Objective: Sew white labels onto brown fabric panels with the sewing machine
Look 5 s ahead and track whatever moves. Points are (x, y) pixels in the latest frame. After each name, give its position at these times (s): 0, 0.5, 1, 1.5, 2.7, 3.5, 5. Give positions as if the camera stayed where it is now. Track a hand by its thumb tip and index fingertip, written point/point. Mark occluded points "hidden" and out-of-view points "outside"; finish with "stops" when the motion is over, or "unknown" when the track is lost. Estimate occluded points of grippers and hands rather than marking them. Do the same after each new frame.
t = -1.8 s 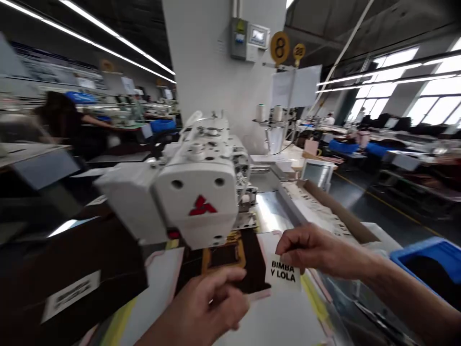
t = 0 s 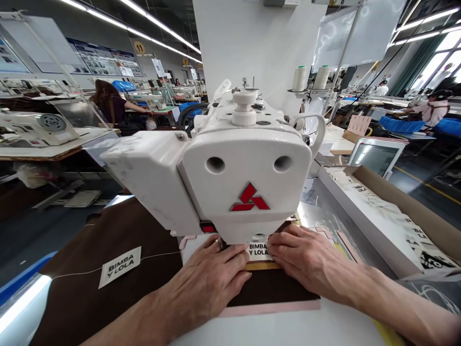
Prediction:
left hand: (246, 271)/(253, 259) (244, 272)/(255, 260) (242, 274)/(252, 255) (239, 271)/(252, 255) (239, 275)/(255, 261) (238, 278)/(252, 263) (233, 263)/(252, 247)
right hand: (278, 257)/(270, 259) (276, 276)/(269, 268) (261, 292)/(257, 263) (262, 290)/(252, 261) (269, 284)/(256, 265) (268, 284)/(252, 261) (268, 263)/(255, 249)

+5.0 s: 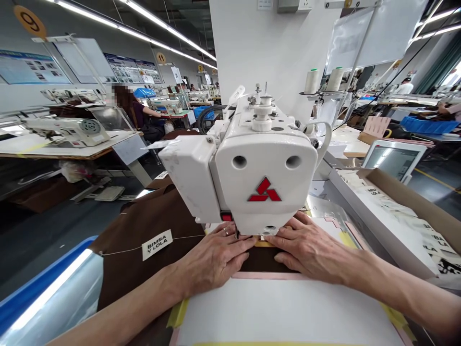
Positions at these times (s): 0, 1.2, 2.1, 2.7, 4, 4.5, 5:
white BIMBA Y LOLA label: (262, 238) (259, 243) (251, 246) (250, 245) hidden (260, 240) (268, 243)
brown fabric panel: (261, 258) (261, 266) (256, 262) (261, 258) (262, 250) (268, 259) (269, 274)
left hand: (244, 253)/(262, 239) (250, 269)/(262, 249) (246, 271)/(262, 251) (250, 270)/(262, 253) (247, 255)/(260, 238) (240, 265)/(257, 243) (231, 281)/(241, 262)
right hand: (277, 255)/(265, 243) (266, 286)/(257, 264) (290, 304)/(278, 279) (291, 297)/(280, 279) (288, 283)/(277, 264) (297, 283)/(287, 271) (297, 276)/(296, 275)

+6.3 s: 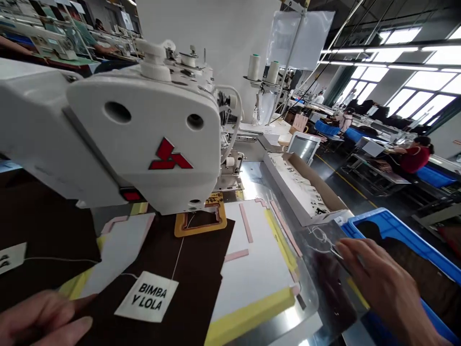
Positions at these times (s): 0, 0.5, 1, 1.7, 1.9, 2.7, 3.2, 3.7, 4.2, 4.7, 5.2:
white BIMBA Y LOLA label: hidden (154, 313) (155, 314) (154, 315) (155, 315) (149, 317) (146, 317) (147, 317) (148, 318) stops
brown fabric panel: hidden (169, 319) (166, 330) (157, 330) (158, 330) (153, 329) (147, 331) (150, 329) (152, 326) (151, 330) (151, 330)
black thread snips: hidden hidden (229, 304) (167, 329) (166, 330) (156, 337) (156, 335) (153, 338) (150, 339) (150, 340) outside

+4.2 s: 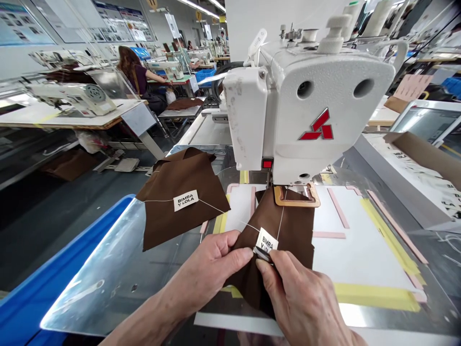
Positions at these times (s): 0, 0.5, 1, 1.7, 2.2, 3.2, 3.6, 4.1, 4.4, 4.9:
brown fabric panel: (273, 250) (273, 251) (274, 251) (276, 250) (291, 243) (294, 236) (296, 239) (299, 246) stops
black thread snips: (269, 259) (268, 259) (271, 266) (267, 296) (306, 274) (318, 236) stops
left hand: (258, 251)/(251, 266) (258, 251)/(244, 267) (257, 254)/(252, 266) (258, 252)/(260, 255) (276, 240)/(284, 223) (283, 258)/(295, 242) (286, 255)/(297, 251) (283, 252)/(295, 258) (281, 251)/(289, 261) (276, 248)/(288, 258)
right hand: (265, 264)/(269, 274) (265, 264)/(269, 276) (270, 272)/(271, 281) (253, 299)/(263, 251) (290, 273)/(278, 260) (311, 230)/(298, 263) (311, 236)/(295, 269) (307, 238)/(295, 268) stops

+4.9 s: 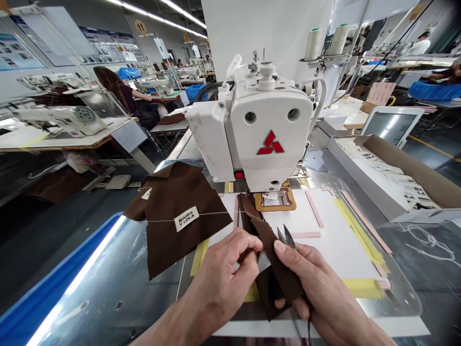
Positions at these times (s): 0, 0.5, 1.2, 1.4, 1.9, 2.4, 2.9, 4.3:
brown fabric panel: (270, 250) (269, 251) (268, 251) (267, 252) (268, 252) (269, 253) (268, 254) (258, 259)
black thread snips: (287, 241) (286, 242) (285, 243) (285, 244) (286, 243) (287, 242) (287, 243) (239, 342)
left hand: (251, 253)/(260, 260) (254, 266)/(262, 266) (250, 258)/(256, 275) (248, 257)/(254, 273) (247, 263)/(254, 277) (246, 269)/(253, 280) (252, 264)/(254, 280) (238, 256)/(234, 280)
right hand: (275, 241)/(269, 270) (274, 243)/(269, 271) (273, 243)/(268, 276) (274, 245)/(270, 278) (273, 244)/(268, 276) (274, 243)/(270, 276) (274, 244)/(270, 276) (238, 342)/(230, 292)

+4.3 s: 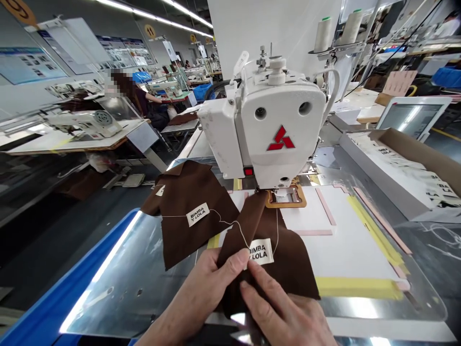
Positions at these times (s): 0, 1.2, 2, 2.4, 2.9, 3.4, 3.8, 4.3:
white BIMBA Y LOLA label: (260, 252) (256, 257) (257, 258) (257, 258) (258, 259) (261, 258) (262, 261) (260, 258)
brown fabric panel: (268, 254) (249, 254) (251, 254) (250, 253) (253, 249) (255, 251) (258, 253) (255, 256)
black thread snips: (251, 332) (276, 269) (276, 266) (277, 266) (269, 282) (271, 282) (272, 280) (282, 267)
left hand: (249, 250)/(245, 272) (236, 244)/(244, 254) (253, 266)/(249, 255) (248, 263)/(246, 257) (255, 274)/(253, 267) (255, 280)/(246, 278) (263, 281)/(261, 275) (255, 276)/(259, 256)
right hand: (250, 331)/(241, 284) (259, 267)/(260, 273) (264, 264)/(267, 280) (267, 267)/(266, 268) (268, 278)/(260, 281) (275, 283)/(273, 297) (275, 285)/(283, 298) (272, 269)/(268, 280)

